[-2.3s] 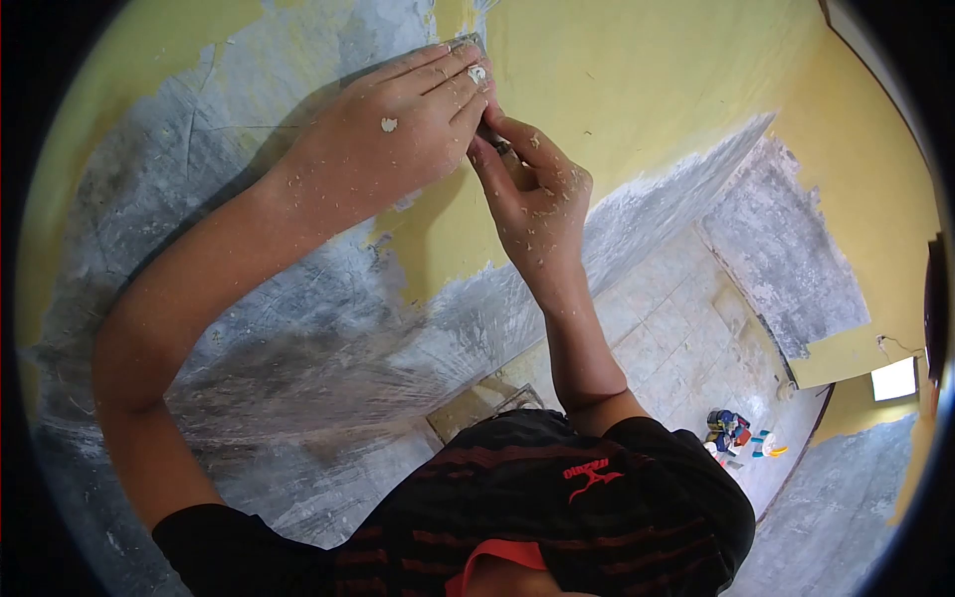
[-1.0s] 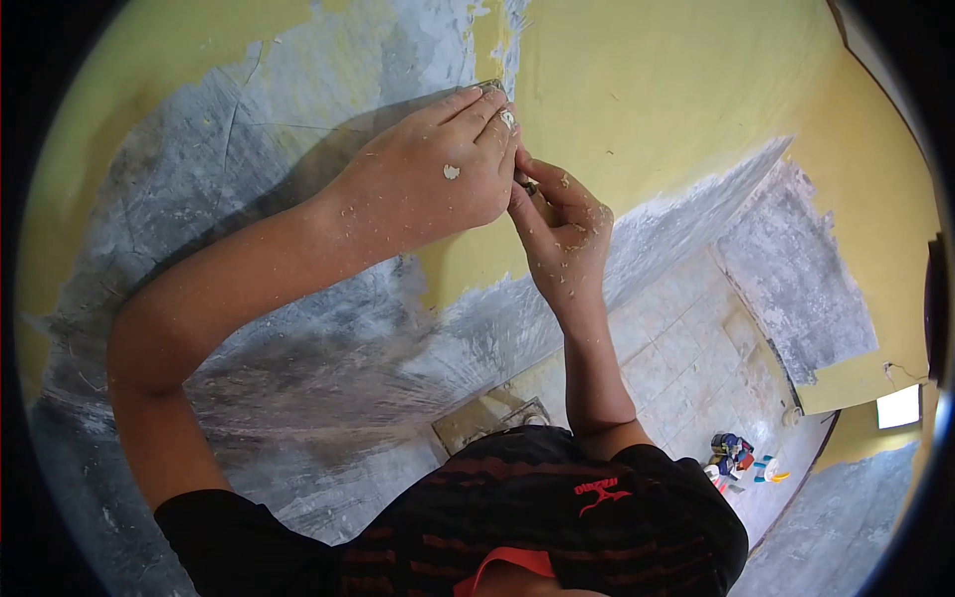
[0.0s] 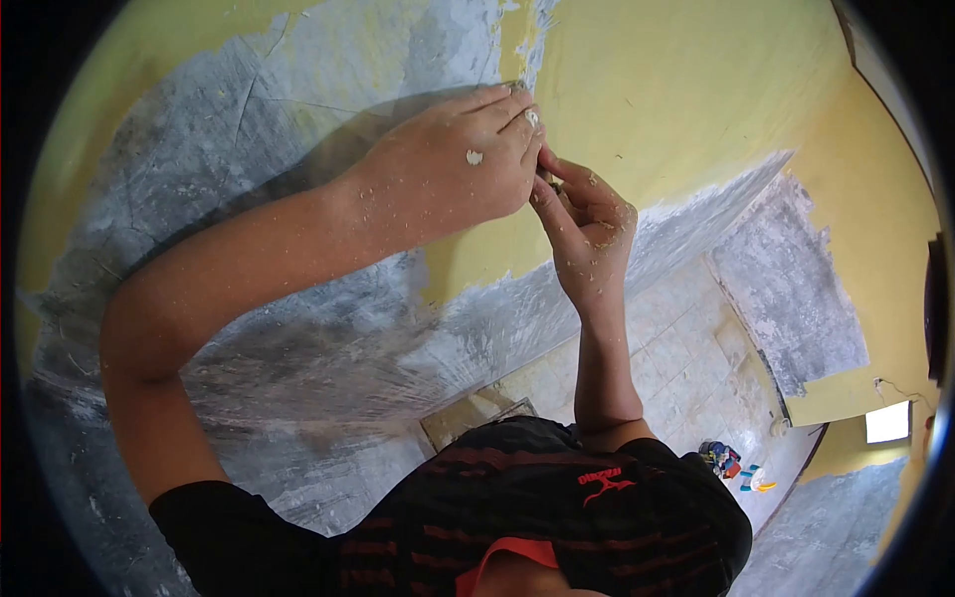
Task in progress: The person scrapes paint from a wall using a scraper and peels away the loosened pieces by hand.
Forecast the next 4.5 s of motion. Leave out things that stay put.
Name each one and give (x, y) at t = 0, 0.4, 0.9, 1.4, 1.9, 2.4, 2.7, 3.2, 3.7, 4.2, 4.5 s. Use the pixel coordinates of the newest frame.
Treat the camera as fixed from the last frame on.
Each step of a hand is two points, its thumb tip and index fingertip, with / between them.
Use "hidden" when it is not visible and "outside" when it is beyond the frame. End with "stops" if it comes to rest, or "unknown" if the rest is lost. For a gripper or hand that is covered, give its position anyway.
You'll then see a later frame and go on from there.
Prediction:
metal paint scraper with wooden handle: (545, 175) (542, 168) (544, 170) (542, 156) (539, 146) (545, 150) (545, 142) (544, 130) (546, 147) (550, 135) (545, 143)
left hand: (493, 151)/(524, 121) (494, 146)/(524, 115) (493, 147)/(525, 115) (489, 138)/(519, 106) (497, 127)/(527, 97) (493, 130)/(530, 99) (491, 124)/(530, 93) (492, 106)/(538, 73) (494, 127)/(541, 93) (496, 120)/(541, 88) (498, 124)/(536, 96)
right hand: (524, 176)/(533, 152) (524, 169)/(532, 147) (527, 170)/(531, 153) (518, 164)/(528, 142) (522, 155)/(534, 133) (527, 156)/(538, 134) (526, 150)/(537, 133) (526, 134)/(539, 116) (528, 154)/(542, 135) stops

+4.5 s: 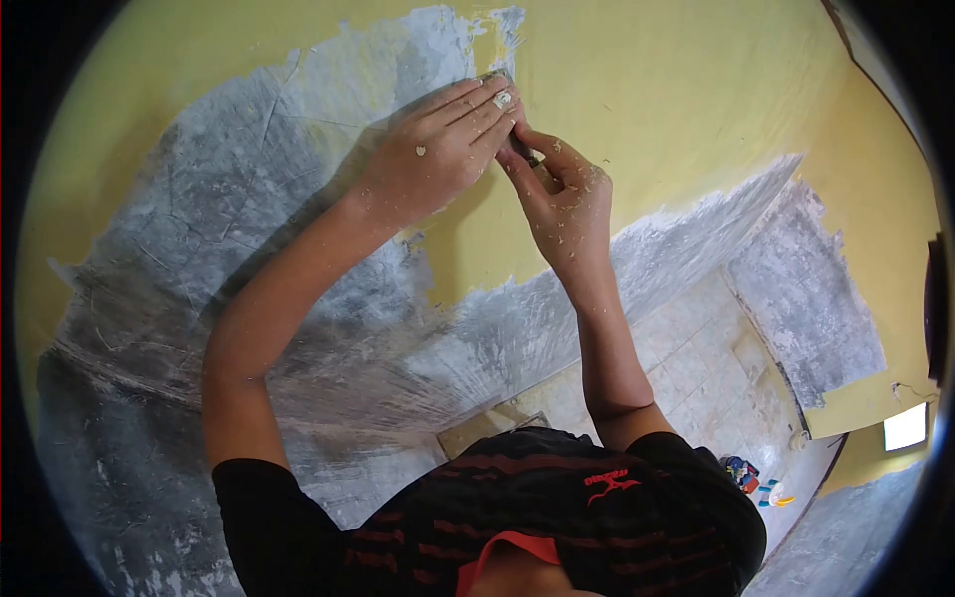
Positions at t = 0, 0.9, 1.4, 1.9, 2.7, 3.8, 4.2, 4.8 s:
metal paint scraper with wooden handle: (519, 146) (525, 135) (522, 134) (564, 119) (578, 99) (574, 101) (577, 103) (549, 98)
left hand: (477, 133)/(508, 106) (482, 126)/(510, 97) (480, 126)/(512, 95) (547, 151)/(543, 93) (603, 154)/(551, 79) (602, 154)/(549, 81) (593, 152)/(542, 85) (575, 152)/(520, 77)
right hand: (504, 153)/(517, 135) (507, 146)/(519, 131) (510, 144)/(521, 126) (559, 132)/(557, 102) (574, 109)/(556, 80) (584, 112)/(564, 83) (576, 119)/(557, 95) (553, 113)/(529, 85)

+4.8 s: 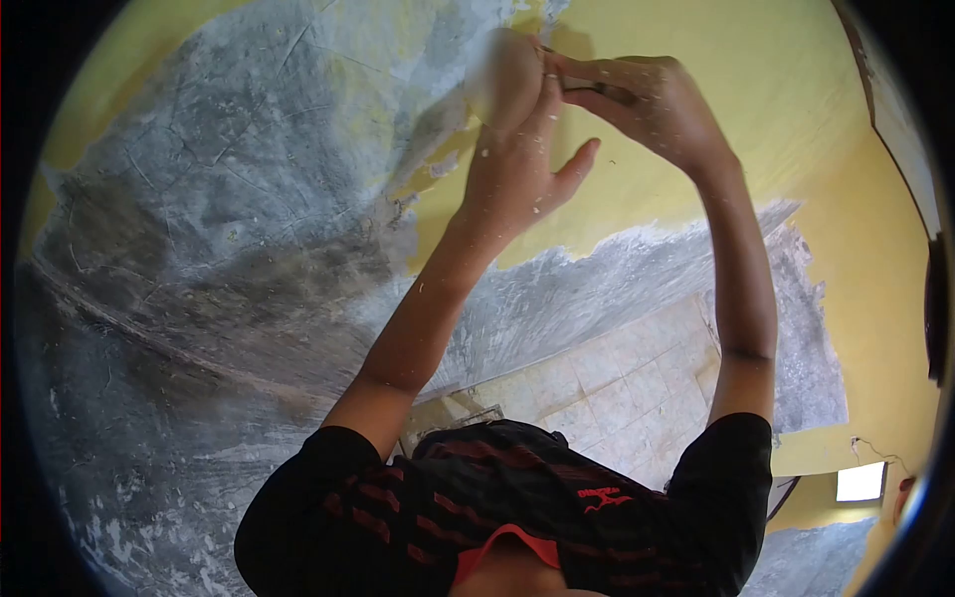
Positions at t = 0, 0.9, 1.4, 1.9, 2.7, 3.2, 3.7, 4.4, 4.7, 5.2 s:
metal paint scraper with wooden handle: (577, 84) (587, 93) (589, 104) (566, 105) (536, 96) (532, 110) (525, 113) (515, 109) (519, 113) (520, 83)
left hand: (591, 140)/(553, 57) (588, 142)/(567, 69) (580, 149)/(566, 72) (556, 146)/(554, 72) (502, 103)/(534, 58) (496, 106)/(526, 79) (489, 96)/(523, 69) (482, 87)/(527, 59) (485, 91)/(526, 60) (480, 73)/(529, 39)
right hand: (578, 98)/(560, 67) (576, 107)/(567, 70) (575, 112)/(569, 77) (554, 119)/(558, 85) (524, 115)/(535, 85) (519, 127)/(533, 91) (509, 114)/(524, 85) (497, 111)/(515, 82) (499, 109)/(517, 81) (502, 90)/(517, 66)

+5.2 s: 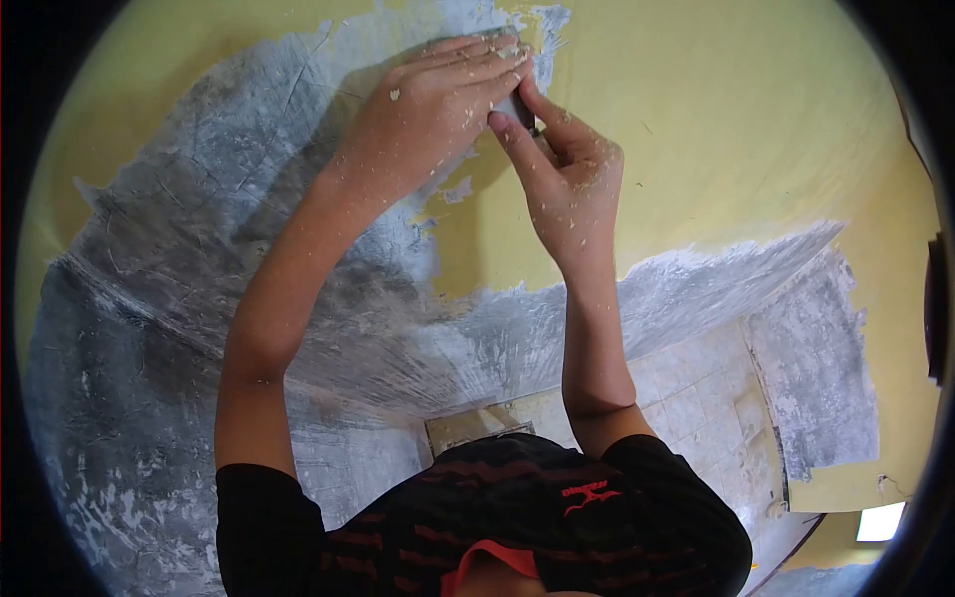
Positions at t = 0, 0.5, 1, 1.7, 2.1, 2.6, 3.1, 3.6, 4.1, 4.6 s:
metal paint scraper with wooden handle: (519, 109) (517, 100) (511, 81) (506, 106) (523, 106) (526, 105) (527, 85) (519, 89) (516, 82) (522, 94)
left hand: (478, 101)/(523, 61) (476, 91)/(525, 50) (469, 86)/(512, 40) (467, 87)/(510, 49) (492, 91)/(535, 55) (483, 86)/(532, 50) (491, 85)/(528, 37) (471, 77)/(520, 43) (468, 72)/(510, 33) (479, 77)/(525, 43)
right hand: (496, 119)/(517, 90) (497, 110)/(516, 79) (490, 103)/(512, 66) (483, 118)/(508, 84) (501, 101)/(527, 73) (501, 110)/(522, 81) (499, 98)/(519, 67) (493, 99)/(513, 71) (487, 89)/(504, 64) (494, 94)/(513, 65)

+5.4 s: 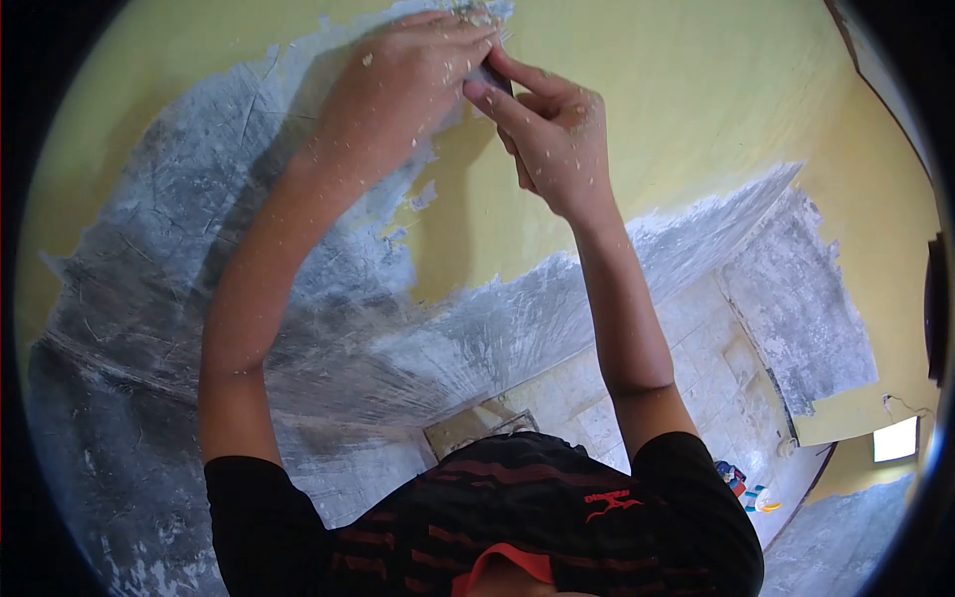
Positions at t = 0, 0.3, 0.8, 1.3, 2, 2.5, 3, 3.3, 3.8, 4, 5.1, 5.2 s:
metal paint scraper with wooden handle: (492, 78) (495, 89) (549, 85) (569, 52) (566, 38) (573, 58) (560, 61) (570, 64) (546, 58) (575, 65) (545, 94) (545, 102)
left hand: (448, 79)/(491, 33) (451, 85)/(497, 43) (515, 87)/(530, 44) (571, 93)/(534, 27) (583, 85)/(526, 22) (582, 105)/(532, 42) (573, 104)/(525, 42) (578, 105)/(534, 47) (566, 97)/(510, 28) (580, 116)/(532, 46) (533, 126)/(520, 63) (527, 131)/(518, 66)
right hand: (471, 90)/(483, 61) (472, 94)/(482, 65) (535, 98)/(531, 61) (563, 66)/(539, 32) (561, 63)/(533, 31) (570, 73)/(543, 43) (570, 77)/(540, 43) (571, 76)/(545, 43) (558, 81)/(529, 41) (569, 83)/(544, 41) (528, 108)/(513, 67) (532, 116)/(522, 75)

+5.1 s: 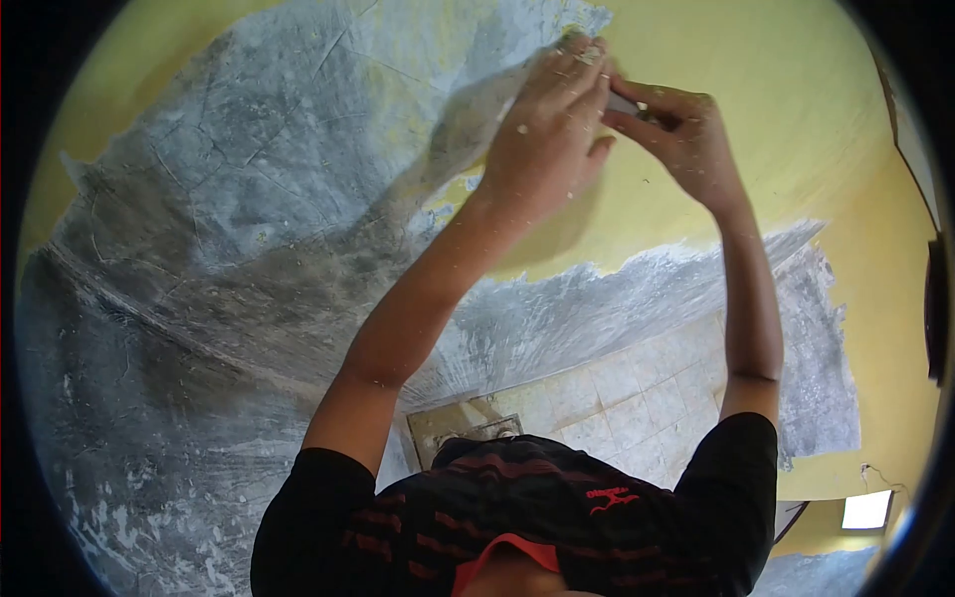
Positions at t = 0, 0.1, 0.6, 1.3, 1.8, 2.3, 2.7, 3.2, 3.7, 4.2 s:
metal paint scraper with wooden handle: (627, 106) (625, 113) (598, 94) (584, 114) (573, 126) (579, 119) (569, 138) (554, 270) (530, 340) (547, 202)
left hand: (607, 133)/(611, 71) (601, 136)/(609, 73) (582, 106)/(600, 58) (555, 109)/(596, 66) (551, 118)/(595, 82) (555, 113)/(598, 75) (542, 125)/(588, 93) (531, 298)/(528, 246) (525, 364)/(492, 303) (525, 248)/(553, 158)
right hand: (608, 115)/(601, 73) (611, 124)/(607, 82) (589, 113)/(594, 78) (572, 114)/(576, 91) (559, 132)/(569, 109) (563, 124)/(570, 101) (554, 134)/(569, 108) (553, 287)/(566, 254) (537, 348)/(525, 356) (557, 213)/(529, 190)

